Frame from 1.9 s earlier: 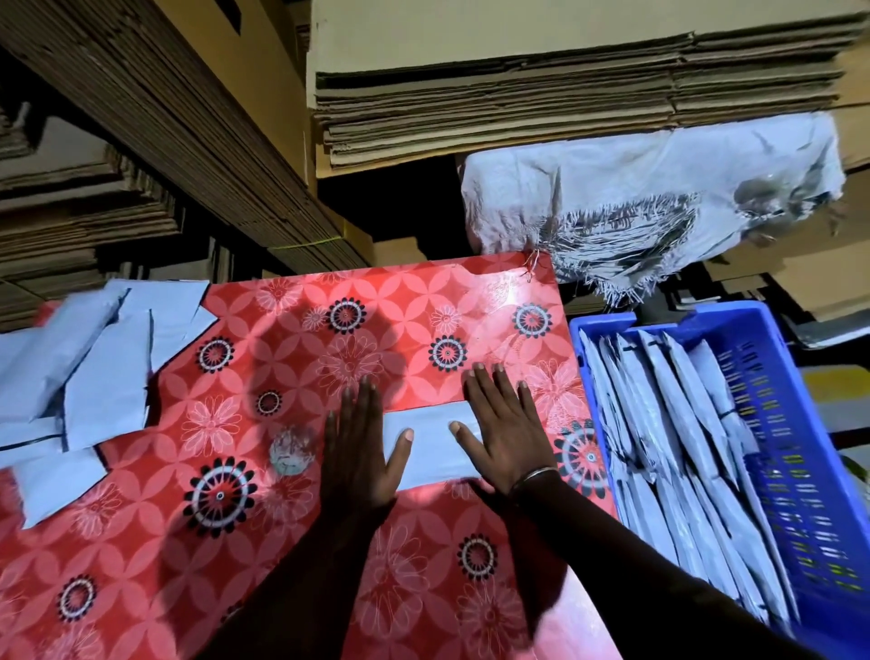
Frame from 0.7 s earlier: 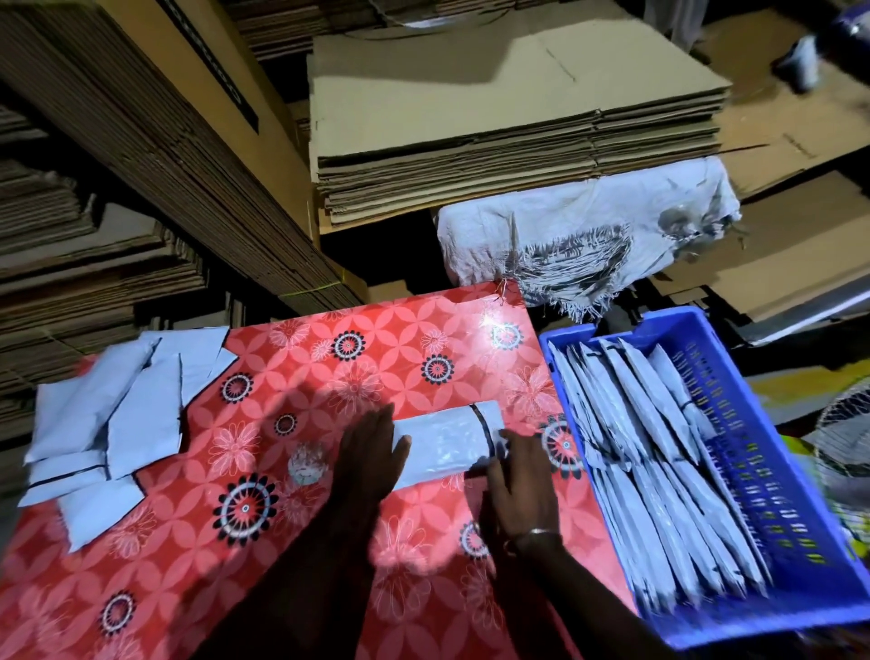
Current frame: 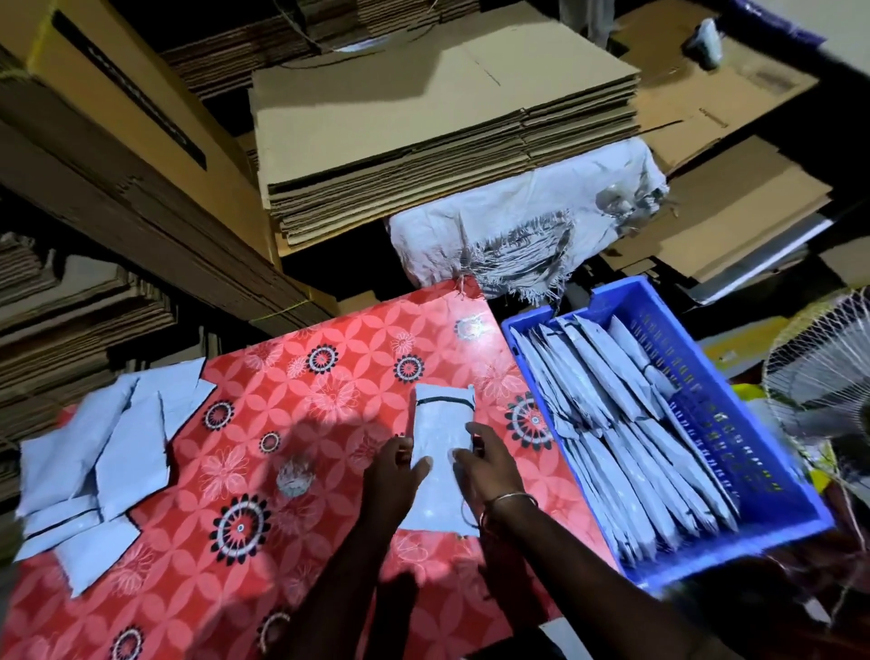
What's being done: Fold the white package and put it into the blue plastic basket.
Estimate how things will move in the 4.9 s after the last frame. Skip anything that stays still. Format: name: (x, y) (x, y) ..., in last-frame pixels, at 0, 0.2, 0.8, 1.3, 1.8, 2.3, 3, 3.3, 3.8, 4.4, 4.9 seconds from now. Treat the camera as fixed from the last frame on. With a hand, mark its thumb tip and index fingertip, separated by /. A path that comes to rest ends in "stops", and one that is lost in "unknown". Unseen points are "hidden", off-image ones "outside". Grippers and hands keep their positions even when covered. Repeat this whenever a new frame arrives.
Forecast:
white plastic package with black stripe: (442, 457) (461, 455) (487, 465) (590, 400) (630, 369) (612, 366) (598, 362) (595, 367) (597, 365) (628, 349) (617, 353)
left hand: (434, 464)/(419, 454) (453, 456)/(437, 455) (468, 439)/(468, 421) (592, 374)/(568, 375) (627, 334)/(602, 309) (600, 337)/(591, 306) (594, 318)/(598, 303) (588, 322)/(583, 314) (595, 323)/(589, 320) (641, 319)/(623, 325) (555, 372)/(553, 369)
right hand: (454, 453)/(460, 428) (473, 451)/(479, 423) (499, 457)/(499, 431) (603, 458)/(614, 393) (663, 394)/(654, 365) (638, 371)/(634, 356) (607, 381)/(621, 346) (599, 378)/(623, 345) (607, 357)/(616, 345) (648, 343)/(644, 343) (604, 351)/(596, 334)

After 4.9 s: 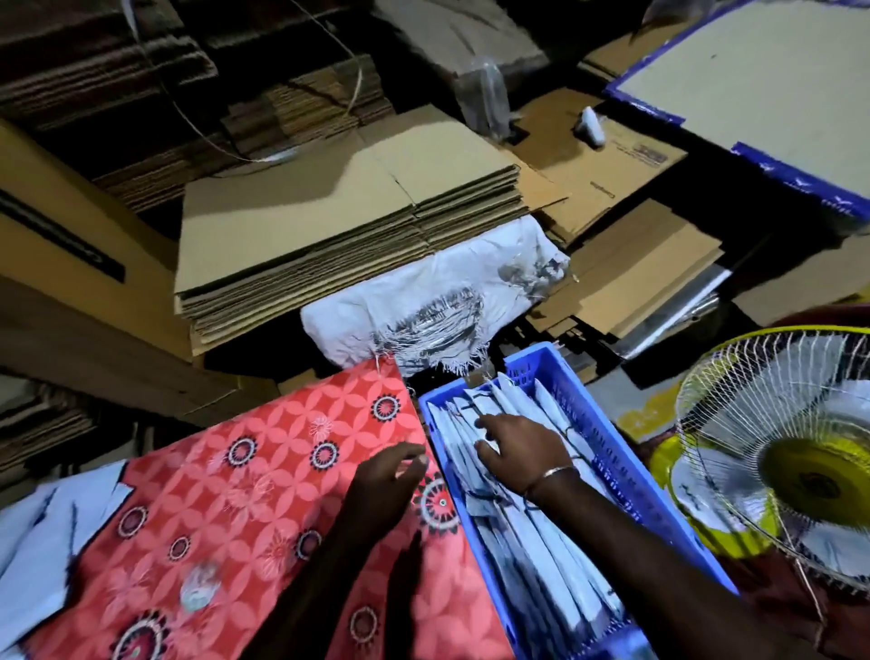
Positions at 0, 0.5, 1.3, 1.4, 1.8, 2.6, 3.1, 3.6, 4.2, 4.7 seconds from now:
white plastic package with black stripe: (19, 531) (19, 531) (19, 531) (19, 531) (19, 531) (34, 557) (74, 521) (283, 544) (312, 542) (307, 543)
left hand: (425, 464)/(428, 459) (249, 572)/(269, 550) outside outside outside outside outside (195, 623)/(193, 596) (248, 608)/(223, 576) (258, 547)/(257, 513)
right hand: (477, 437)/(476, 417) (328, 493)/(328, 464) (64, 637)/(72, 611) (54, 651)/(62, 628) outside (5, 508)/(29, 495) (63, 480)/(85, 459) (298, 543)/(319, 523) (337, 571)/(345, 540) (273, 544)/(281, 513)

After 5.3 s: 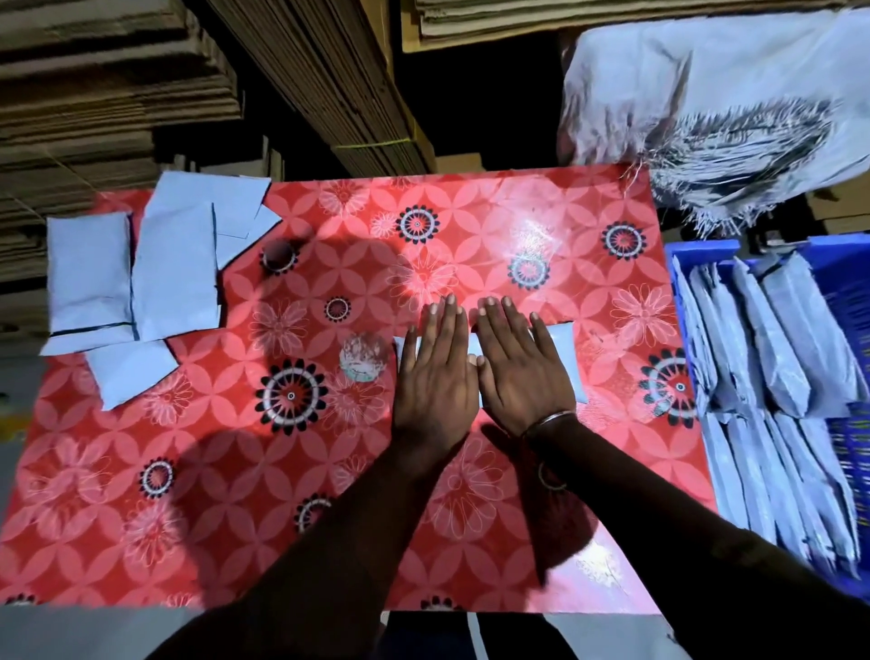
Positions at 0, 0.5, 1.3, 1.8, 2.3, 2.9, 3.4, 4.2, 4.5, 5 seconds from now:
white plastic package with black stripe: (487, 365) (488, 364) (486, 360) (487, 353) (483, 360) (477, 360) (477, 362) (485, 332) (490, 346) (493, 344)
left hand: (468, 357)/(454, 309) (468, 355)/(457, 310) (462, 344)/(453, 301) (461, 332)/(448, 290) (446, 334)/(422, 295) (401, 344)/(395, 305) (446, 355)/(428, 317) (416, 365)/(421, 356) (417, 399)/(431, 387) (449, 389)/(458, 374)
right hand: (486, 358)/(488, 310) (486, 355)/(487, 310) (481, 340)/(481, 299) (486, 326)/(493, 285) (510, 331)/(529, 288) (548, 326)/(560, 287) (529, 359)/(538, 315) (547, 361)/(556, 341) (552, 374)/(555, 372) (543, 369)/(542, 352)

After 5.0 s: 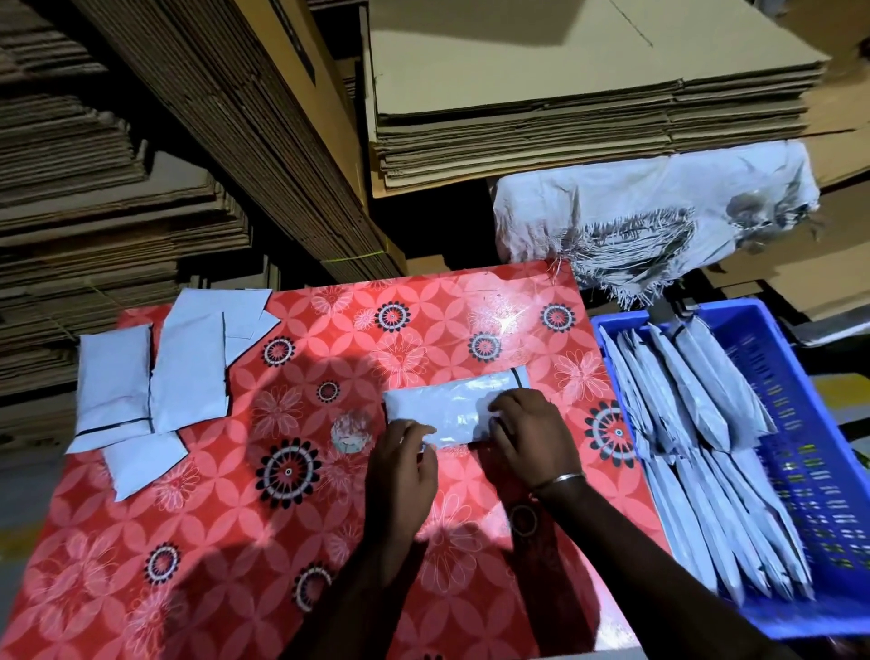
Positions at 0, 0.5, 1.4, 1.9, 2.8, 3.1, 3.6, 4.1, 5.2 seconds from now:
left hand: (424, 449)/(430, 436) (441, 397)/(438, 366) (443, 397)/(438, 366) (444, 399)/(438, 366) (442, 402)/(416, 364) (433, 401)/(413, 360) (417, 403)/(402, 365) (410, 404)/(390, 371) (402, 429)/(382, 387)
right hand: (499, 425)/(497, 411) (453, 395)/(451, 365) (457, 402)/(454, 366) (455, 397)/(455, 367) (461, 396)/(470, 357) (469, 393)/(481, 353) (483, 385)/(495, 350) (492, 383)/(510, 347) (504, 389)/(522, 352)

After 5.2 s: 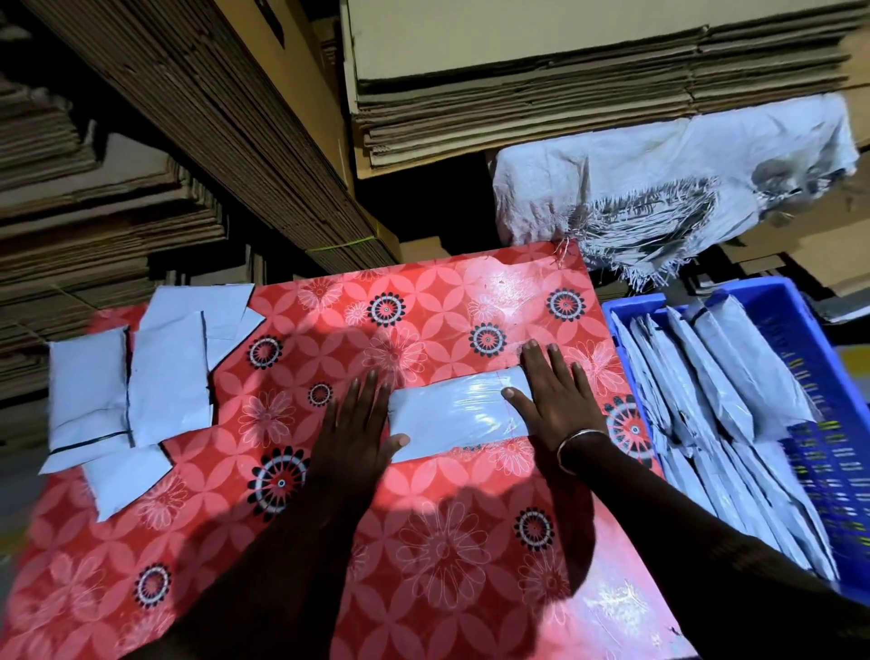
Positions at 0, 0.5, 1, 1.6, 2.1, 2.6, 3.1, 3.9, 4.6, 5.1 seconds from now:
white plastic package with black stripe: (754, 365) (754, 365) (754, 365) (754, 365) (754, 365) (754, 365) (754, 365) (753, 334) (761, 370) (746, 354)
white plastic package with black stripe: (462, 412) (464, 412) (473, 413) (462, 464) (560, 487) (817, 499) outside outside outside (782, 361)
left hand: (402, 433)/(379, 388) (379, 457)/(366, 422) (441, 410)/(440, 380) (460, 458)/(451, 455) (551, 475)/(531, 462) (767, 478)/(730, 459) (825, 465)/(795, 452) (811, 376)/(793, 361) (749, 364)/(755, 361) (731, 371)/(746, 363)
right hand: (511, 388)/(528, 346) (548, 445)/(547, 418) (491, 444)/(501, 427) (490, 452)/(496, 436) (580, 479)/(584, 459) (819, 502)/(784, 454) (828, 513)/(848, 466) outside (856, 404)/(842, 379) (761, 393)/(753, 359)

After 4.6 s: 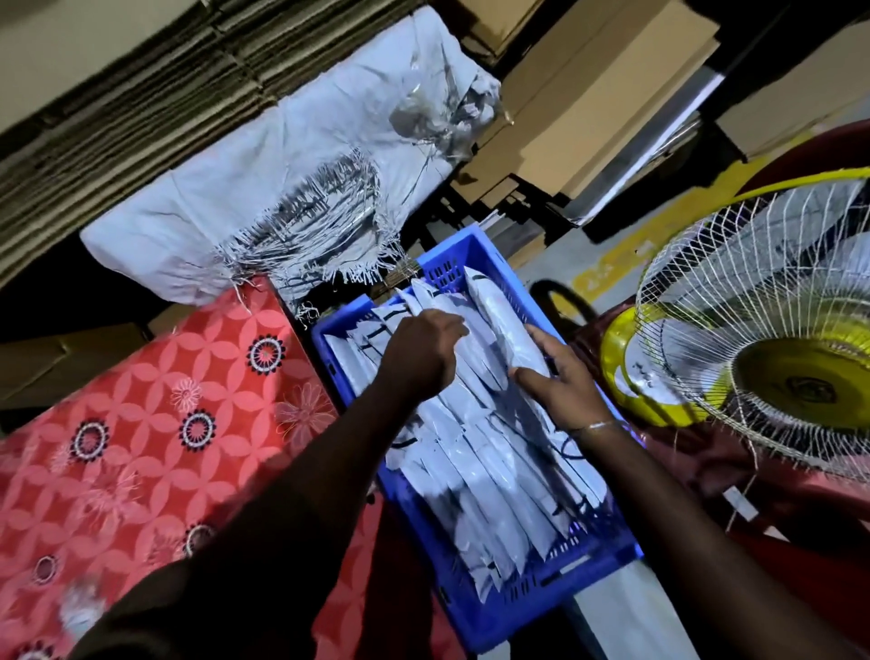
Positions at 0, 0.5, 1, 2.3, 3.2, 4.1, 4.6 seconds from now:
white plastic package with black stripe: (472, 340) (448, 333) hidden hidden hidden hidden hidden
white plastic package with black stripe: (511, 340) (471, 330) (473, 329) (495, 346) (490, 346) outside outside
left hand: (443, 350)/(459, 336) (437, 359)/(453, 341) (458, 346)/(470, 319) (495, 339)/(475, 334) (460, 355)/(455, 330) outside outside
right hand: (510, 373)/(521, 333) (490, 356)/(476, 323) (490, 347)/(485, 326) (502, 362)/(493, 346) (505, 352)/(492, 339) outside outside

